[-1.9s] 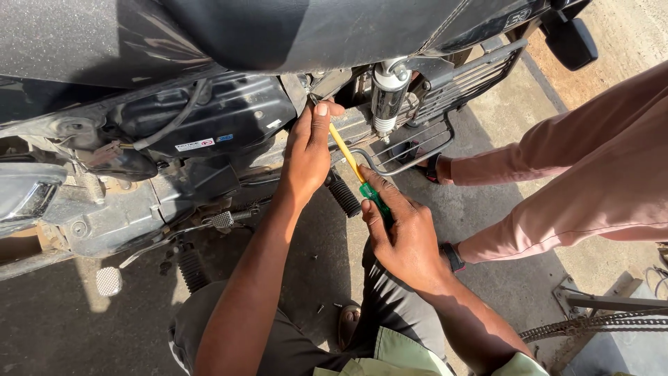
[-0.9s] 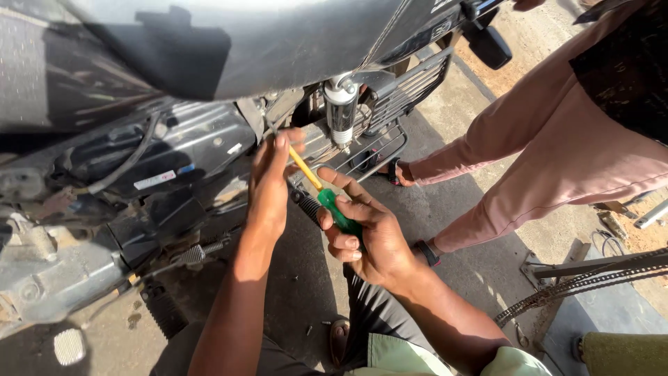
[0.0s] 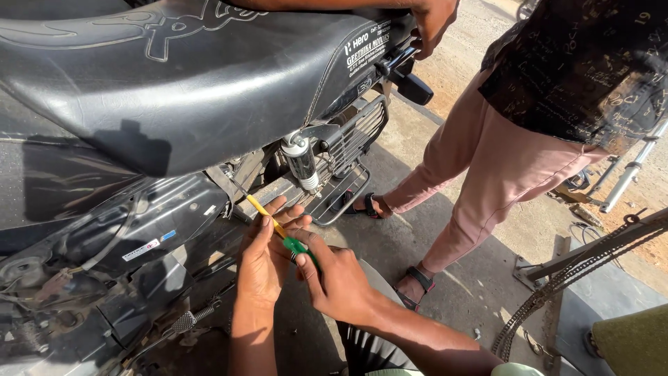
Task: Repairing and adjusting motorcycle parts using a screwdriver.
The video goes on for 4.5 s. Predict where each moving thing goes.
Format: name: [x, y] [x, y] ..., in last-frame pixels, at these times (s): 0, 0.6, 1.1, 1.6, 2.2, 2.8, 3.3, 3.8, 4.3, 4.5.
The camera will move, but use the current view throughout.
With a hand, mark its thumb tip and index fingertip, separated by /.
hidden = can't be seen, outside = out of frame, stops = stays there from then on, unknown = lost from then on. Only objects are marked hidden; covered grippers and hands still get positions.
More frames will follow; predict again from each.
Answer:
green and yellow screwdriver: [282, 233] [272, 238] [279, 234] [284, 241] [282, 239] [276, 235] [280, 231] [286, 246] [279, 250] [279, 243]
small silver screw: [227, 170] [206, 188] [218, 187] [224, 193] [220, 189] hidden hidden hidden hidden hidden
left hand: [267, 218]/[281, 199] [262, 218]/[265, 217] [262, 228]/[275, 208] [272, 226]/[281, 217] [273, 224]/[276, 218] [263, 220]/[270, 205] [261, 214]/[271, 213] unknown
right hand: [302, 255]/[291, 232] [298, 261]/[296, 227] [320, 238]/[326, 270] [305, 265]/[300, 244] [303, 266]/[300, 245] [305, 257]/[298, 240] [308, 256]/[307, 234] [304, 249]/[295, 243] [293, 280]/[298, 260] [299, 273]/[300, 265]

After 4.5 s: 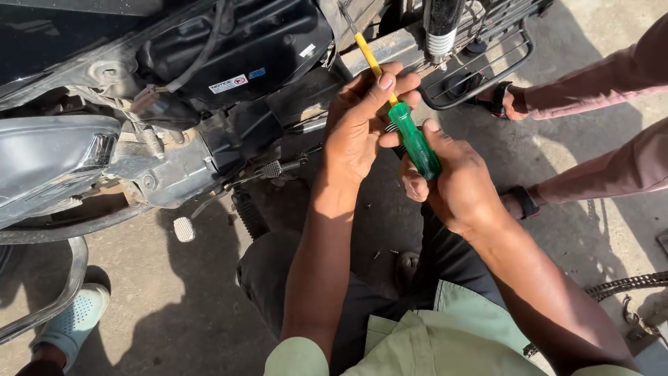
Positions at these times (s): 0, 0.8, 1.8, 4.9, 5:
green and yellow screwdriver: [391, 97] [396, 100] [401, 83] [415, 161] [404, 161]
left hand: [384, 80]/[400, 66] [381, 81]/[398, 70] [394, 64]/[405, 50] [388, 263]/[381, 246] [385, 263]/[380, 250]
right hand: [411, 141]/[405, 133] [411, 134]/[397, 133] [411, 128]/[429, 98] [376, 121]/[376, 140] [380, 113]/[376, 136]

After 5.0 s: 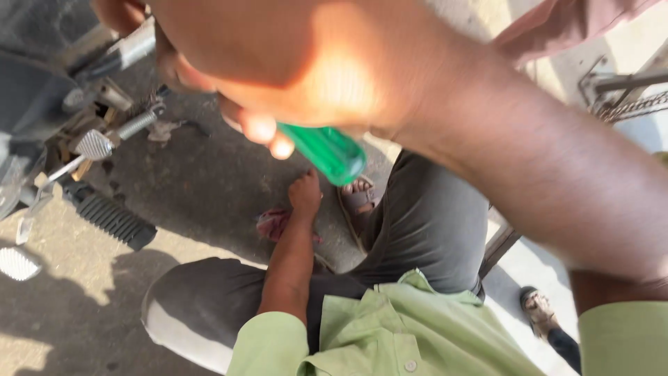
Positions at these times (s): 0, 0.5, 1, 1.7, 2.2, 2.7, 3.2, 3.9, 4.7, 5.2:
green and yellow screwdriver: [266, 113] [167, 88] [316, 223] [232, 297] [222, 282] [248, 280] [244, 280] [221, 284] outside outside
small silver screw: hidden hidden [216, 286] [167, 313] [113, 342] outside outside outside hidden hidden
left hand: [321, 192]/[314, 179] [314, 198]/[312, 191] [227, 277]/[233, 258] [221, 307]/[206, 283] [138, 305]/[144, 285] [17, 349]/[29, 322] [14, 357]/[28, 331] [8, 327]/[12, 297] unknown
right hand: [179, 27]/[203, 75] [73, 7]/[125, 85] [304, 226]/[306, 234] [239, 323]/[220, 312] [236, 306]/[212, 287] [279, 290]/[245, 270] [273, 288]/[241, 269] [255, 292]/[221, 275] outside outside

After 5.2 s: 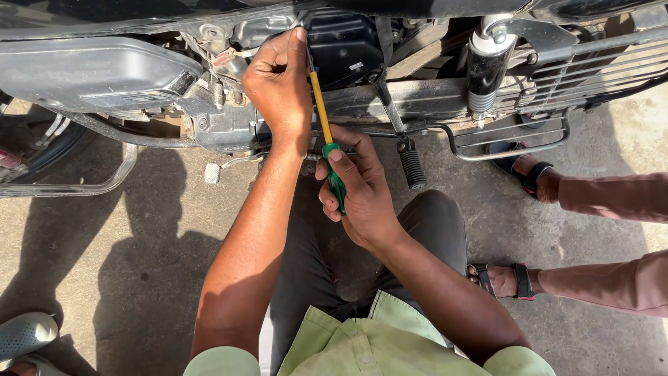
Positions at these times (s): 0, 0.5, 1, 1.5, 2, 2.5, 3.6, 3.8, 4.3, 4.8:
grey cable with reddish connector: [223, 57] [223, 57] [221, 55] [212, 53] [213, 49] [214, 44] [229, 43] [227, 46] [238, 44] hidden
left hand: [297, 33]/[303, 33] [295, 48]/[295, 37] [249, 58]/[233, 51] [229, 52]/[220, 58] [233, 44]/[209, 59] [219, 56]/[212, 59] [227, 55]/[222, 58] [222, 56]/[216, 58] [247, 48]/[224, 47] [237, 47]/[219, 60]

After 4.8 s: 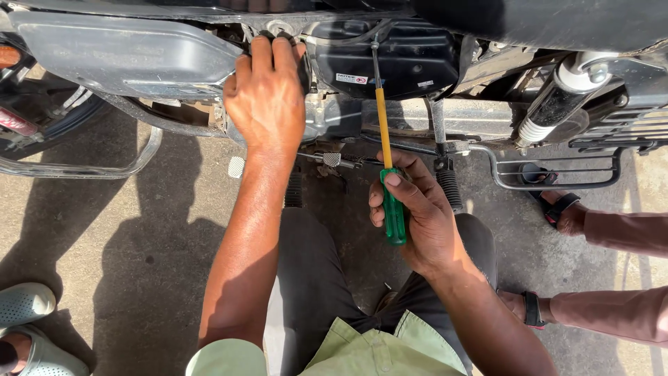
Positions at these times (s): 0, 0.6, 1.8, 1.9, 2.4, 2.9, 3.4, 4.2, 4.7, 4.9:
green and yellow screwdriver: [386, 155] [392, 152] [391, 146] [390, 144] [385, 143] [387, 140] stops
small silver screw: [375, 45] [386, 42] [388, 40] [387, 38] [387, 33] [387, 26] [390, 31] [374, 23] [366, 24] [376, 21]
left hand: [296, 44]/[274, 55] [295, 40]/[258, 52] [348, 37]/[337, 41] [345, 34]/[334, 41] [363, 63]/[365, 28] [376, 68]/[366, 29] [379, 76]/[378, 33] [361, 75]/[403, 74] [391, 99]/[397, 93] [379, 102]/[413, 102]
right hand: [391, 176]/[379, 157] [397, 174]/[386, 155] [396, 163]/[386, 149] [397, 164]/[387, 149] [390, 162]/[379, 146] [403, 157]/[381, 139] [406, 151]/[393, 143] [396, 143]/[382, 128] [356, 203]/[388, 170] [397, 194]/[394, 178]

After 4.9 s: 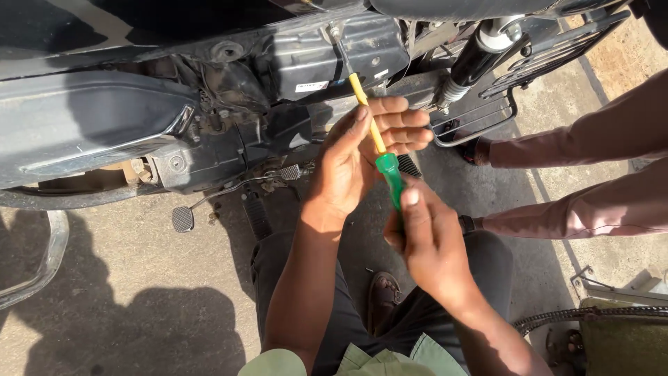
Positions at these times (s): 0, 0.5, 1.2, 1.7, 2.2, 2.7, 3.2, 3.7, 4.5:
green and yellow screwdriver: [380, 144] [379, 129] [383, 137] [393, 136] [391, 135] [373, 146] [386, 136] [390, 128] [390, 131]
left hand: [363, 111]/[393, 102] [384, 119]/[387, 116] [380, 118]/[388, 112] [388, 120]/[395, 109] [370, 120]/[393, 100] [361, 115]/[385, 99] [368, 107]/[383, 100] [371, 110]/[395, 100] [368, 112]/[396, 91]
right hand: [405, 195]/[390, 180] [397, 200]/[406, 170] [384, 200]/[409, 164] [405, 196]/[411, 166] [420, 180]/[391, 173] [396, 183]/[387, 195] [395, 189]/[420, 158] [495, 268]/[530, 249] [426, 205]/[439, 208]

